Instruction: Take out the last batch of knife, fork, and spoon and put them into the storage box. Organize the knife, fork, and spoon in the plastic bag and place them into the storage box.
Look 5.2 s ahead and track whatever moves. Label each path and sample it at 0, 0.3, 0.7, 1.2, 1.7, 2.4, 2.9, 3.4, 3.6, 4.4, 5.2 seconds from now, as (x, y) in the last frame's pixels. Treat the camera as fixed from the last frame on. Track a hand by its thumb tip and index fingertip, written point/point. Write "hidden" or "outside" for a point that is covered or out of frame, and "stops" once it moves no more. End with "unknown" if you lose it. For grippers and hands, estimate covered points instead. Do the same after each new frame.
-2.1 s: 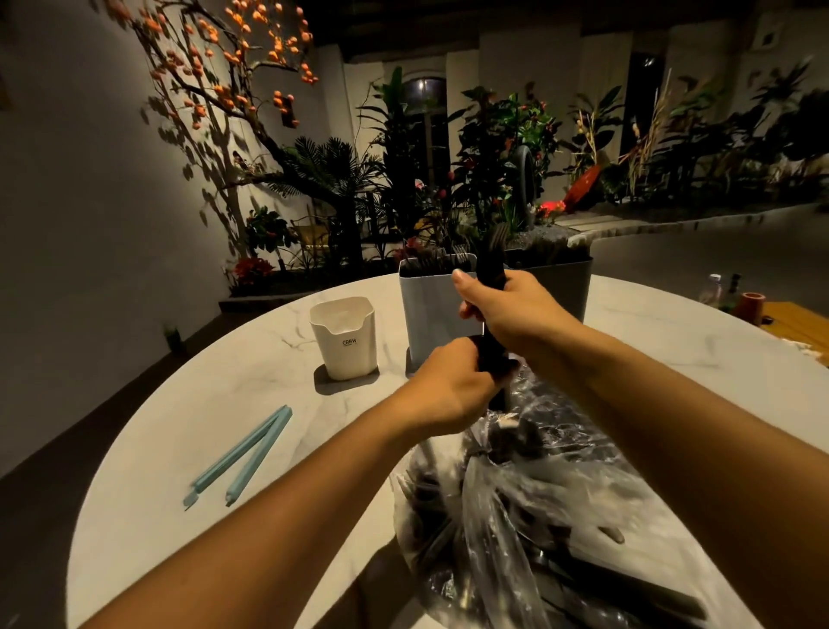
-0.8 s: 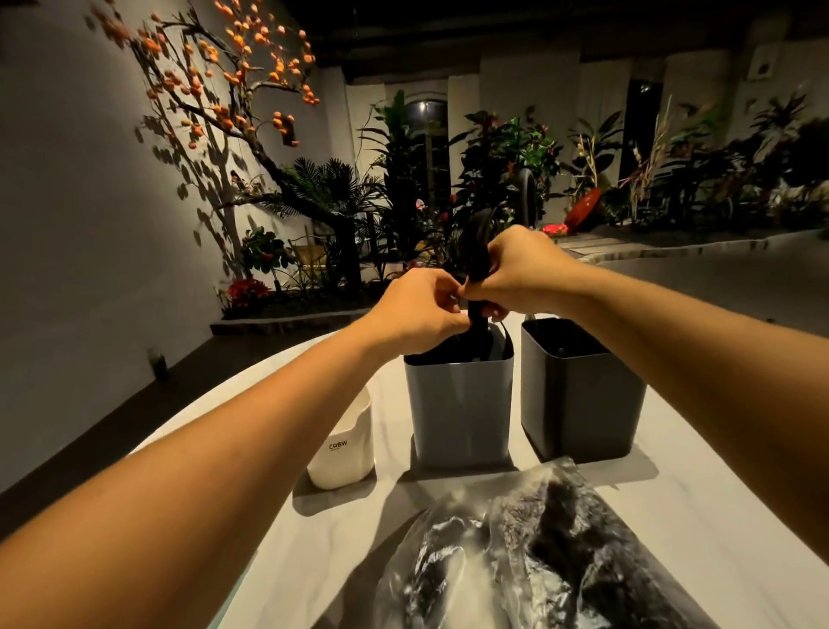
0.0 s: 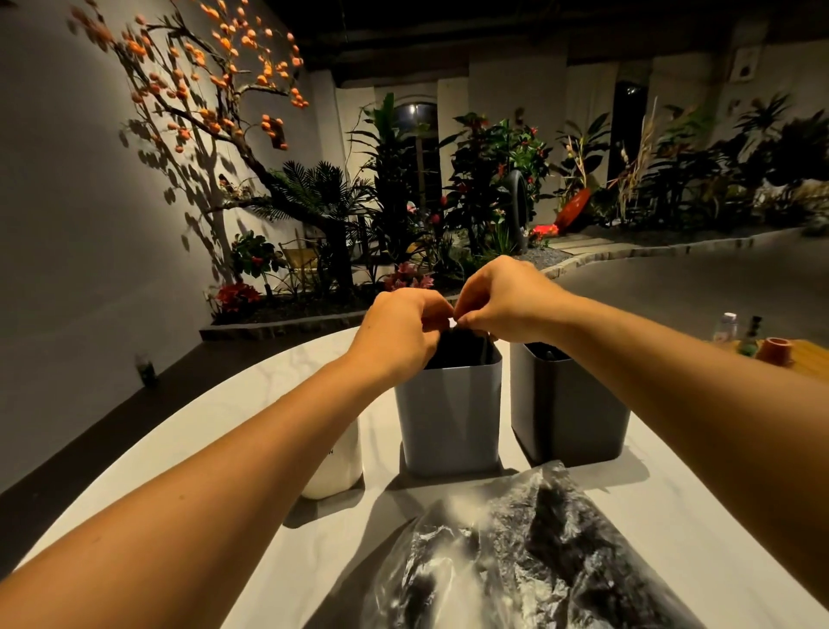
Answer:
clear plastic cutlery bag: (525, 577) (525, 577) (525, 577) (525, 577) (532, 585) (531, 610) (538, 623) outside outside outside outside
bunch of black plastic forks: hidden hidden hidden outside outside outside outside outside outside (490, 553) (512, 583)
small clear plastic spoon: hidden hidden hidden hidden hidden hidden hidden outside outside hidden (574, 550)
left hand: (434, 327)/(456, 312) (384, 315)/(422, 278) (378, 364)/(431, 323) outside outside outside outside outside outside (479, 528)/(528, 535) (530, 581)/(565, 584)
right hand: (459, 317)/(451, 318) (483, 282)/(465, 294) (519, 315)/(493, 334) outside outside outside outside unknown

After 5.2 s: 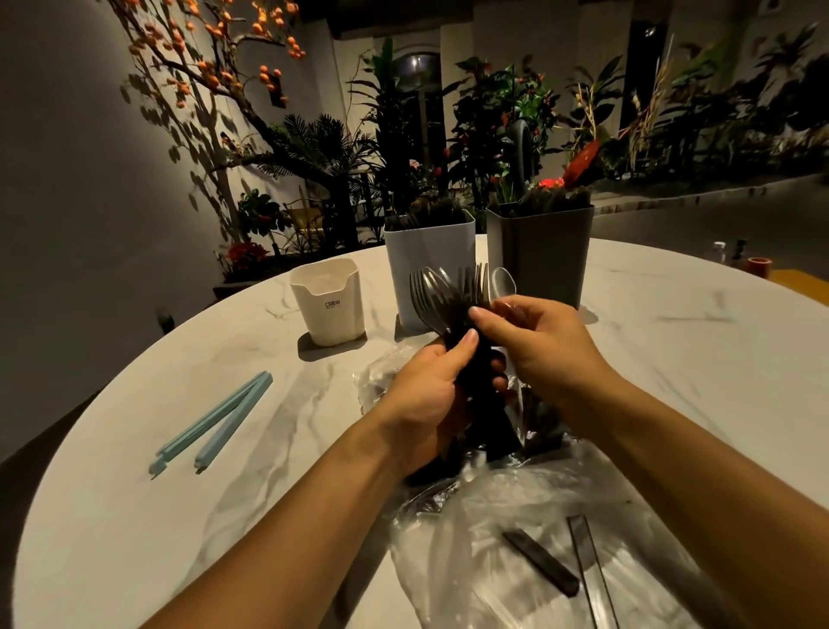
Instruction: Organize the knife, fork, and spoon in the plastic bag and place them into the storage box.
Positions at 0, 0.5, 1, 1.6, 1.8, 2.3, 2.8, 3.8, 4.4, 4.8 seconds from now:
bunch of black plastic forks: (471, 357) (472, 367) (466, 368) (467, 372) (467, 370) (473, 369) (471, 373) (470, 369) (453, 358) (454, 339)
small clear plastic spoon: (508, 305) (520, 307) (520, 304) (518, 306) (515, 305) (534, 298) (515, 311) (528, 299) (528, 284) (509, 234)
dark plastic knife: hidden hidden hidden hidden hidden hidden hidden (519, 339) (530, 359) (550, 334)
left hand: (477, 330)/(506, 342) (468, 328)/(505, 337) (454, 330)/(481, 349) (448, 313)/(479, 354) (455, 304)/(483, 353) (472, 320)/(505, 339) (461, 320)/(509, 353) (491, 320)/(504, 369) (485, 315)/(478, 357) (490, 327)/(454, 330)
right hand: (472, 309)/(469, 323) (487, 311)/(475, 324) (487, 309)/(477, 314) (486, 312)/(473, 323) (484, 312)/(471, 321) (500, 299)/(491, 308) (485, 310)/(479, 325) (485, 300)/(478, 311) (472, 292)/(473, 309) (449, 274)/(448, 285)

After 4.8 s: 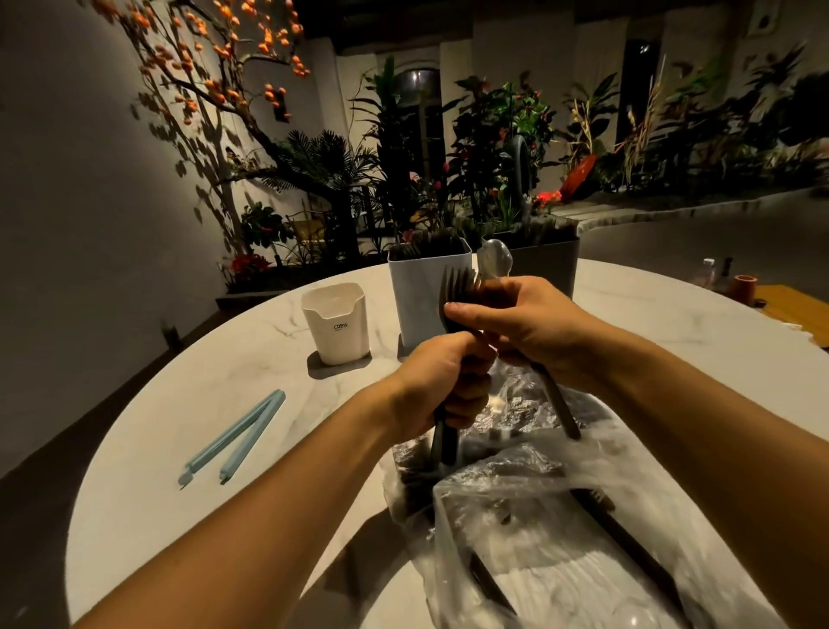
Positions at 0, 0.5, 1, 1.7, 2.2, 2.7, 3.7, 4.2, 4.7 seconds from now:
bunch of black plastic forks: (452, 363) (450, 264) (435, 178) (450, 201) (454, 239) (451, 242) hidden hidden hidden
small clear plastic spoon: (499, 276) (482, 197) (470, 110) (478, 142) (463, 195) (475, 196) (496, 192) (486, 196) (482, 185)
dark plastic knife: (534, 363) (528, 276) (514, 193) hidden hidden hidden (490, 256) (482, 245) (555, 168)
left hand: (483, 354)/(451, 357) (465, 258)/(476, 251) (449, 164)/(456, 160) (465, 195)/(466, 201) (465, 253)/(458, 251) (430, 233)/(456, 208) (493, 244)/(510, 230) (495, 220)/(495, 222) (500, 191)/(497, 193)
right hand: (447, 312)/(447, 317) (446, 234)/(437, 233) (431, 148)/(427, 139) (448, 179)/(458, 185) (445, 227)/(458, 225) (463, 218)/(465, 228) (466, 186)/(454, 238) (488, 189)/(486, 202) (568, 120)/(560, 126)

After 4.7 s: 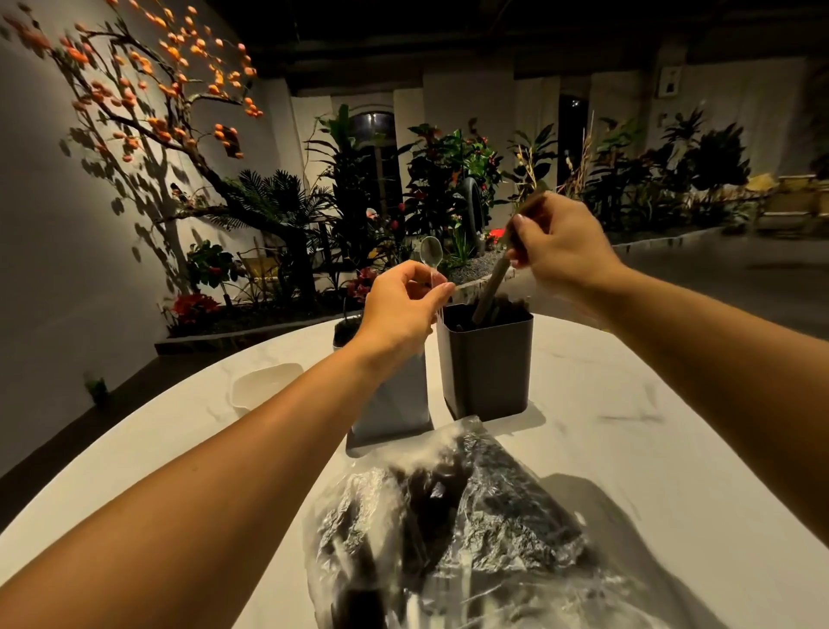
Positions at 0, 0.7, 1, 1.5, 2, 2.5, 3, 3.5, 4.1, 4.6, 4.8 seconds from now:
clear plastic cutlery bag: (466, 551) (466, 551) (466, 551) (466, 551) (466, 551) (466, 551) (493, 565) (509, 552) (511, 560) (518, 576) (521, 610)
small clear plastic spoon: (431, 275) (395, 294) (305, 310) (263, 369) hidden hidden hidden hidden hidden hidden hidden
bunch of dark knives and forks: hidden hidden hidden hidden hidden outside outside outside (537, 568) (577, 605) (586, 626)
left hand: (450, 282)/(447, 284) (409, 306)/(417, 310) (313, 325)/(309, 308) (257, 365)/(259, 359) (232, 368)/(252, 356) (435, 519)/(428, 496) (469, 562)/(464, 574) (480, 497)/(479, 485) (507, 586)/(515, 480) (542, 598)/(534, 520) outside
right hand: (515, 215)/(508, 219) (383, 279)/(381, 273) (295, 302)/(302, 292) (257, 362)/(261, 358) (317, 358)/(304, 364) (413, 467)/(426, 483) outside (550, 616)/(522, 585) outside/(542, 595) (528, 575)/(529, 595) (529, 598)/(522, 596)

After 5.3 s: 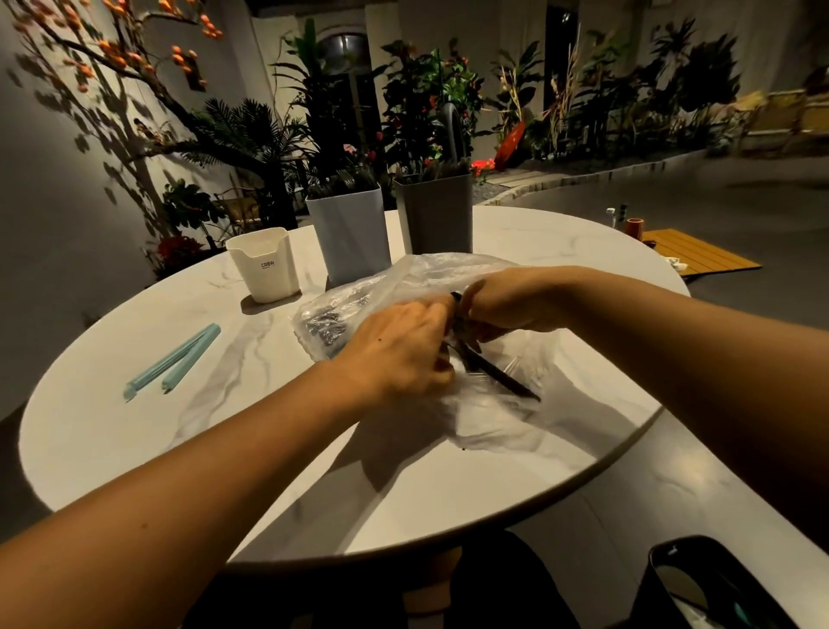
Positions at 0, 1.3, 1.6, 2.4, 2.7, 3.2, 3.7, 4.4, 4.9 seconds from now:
bunch of dark knives and forks: (479, 353) (455, 345) (447, 323) (501, 333) (516, 335) (532, 341) (544, 325) (431, 164) (385, 208)
small clear plastic spoon: hidden hidden hidden hidden hidden hidden (459, 365) (371, 234) (348, 235)
left hand: (458, 362)/(453, 319) (428, 364)/(444, 336) (428, 352)/(431, 315) (442, 369)/(432, 334) (506, 382)/(473, 386) (489, 410)/(473, 392) (444, 362)/(447, 370) (382, 227)/(380, 235) (349, 226)/(364, 240)
right hand: (461, 318)/(455, 328) (431, 350)/(436, 342) (451, 364)/(444, 338) (510, 348)/(513, 361) (531, 352)/(533, 363) (542, 359)/(552, 377) (505, 331)/(540, 358) (420, 148)/(417, 192) (364, 212)/(384, 247)

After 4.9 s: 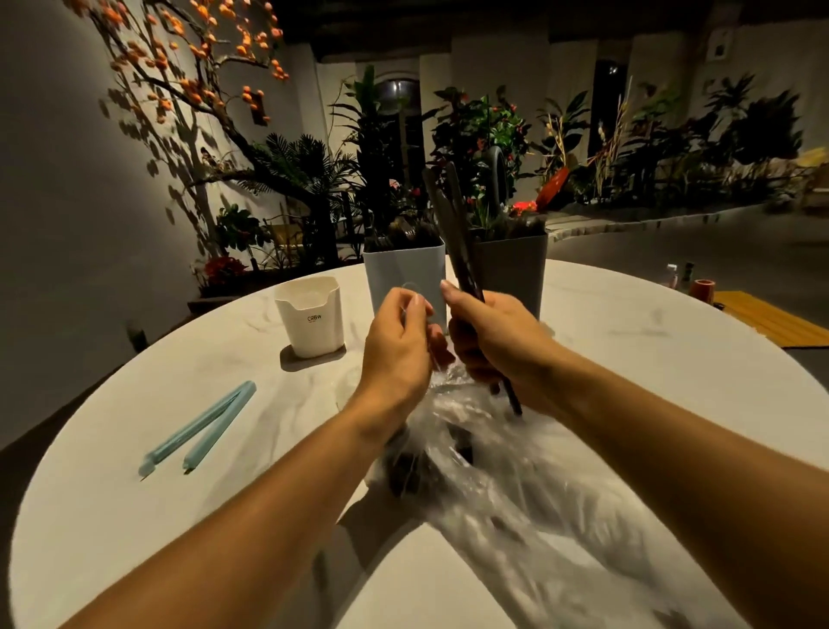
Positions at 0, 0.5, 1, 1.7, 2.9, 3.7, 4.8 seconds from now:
bunch of dark knives and forks: (469, 285) (447, 336) (433, 330) (418, 340) (403, 342) (381, 340) (397, 348)
small clear plastic spoon: (414, 305) (403, 315) (392, 325) (391, 331) hidden hidden (360, 337)
dark plastic knife: hidden (455, 308) (439, 303) (493, 302) (479, 311) (426, 345) (450, 339)
left hand: (416, 294)/(432, 312) (446, 304)/(448, 336) (426, 312)/(432, 328) (413, 318)/(425, 332) (399, 317)/(409, 321) (373, 308)/(396, 321) (396, 316)/(408, 324)
right hand: (439, 284)/(460, 328) (427, 360)/(411, 367) (428, 328)/(420, 353) (464, 306)/(429, 343) (487, 299)/(471, 305) (446, 367)/(431, 356) (442, 348)/(425, 364)

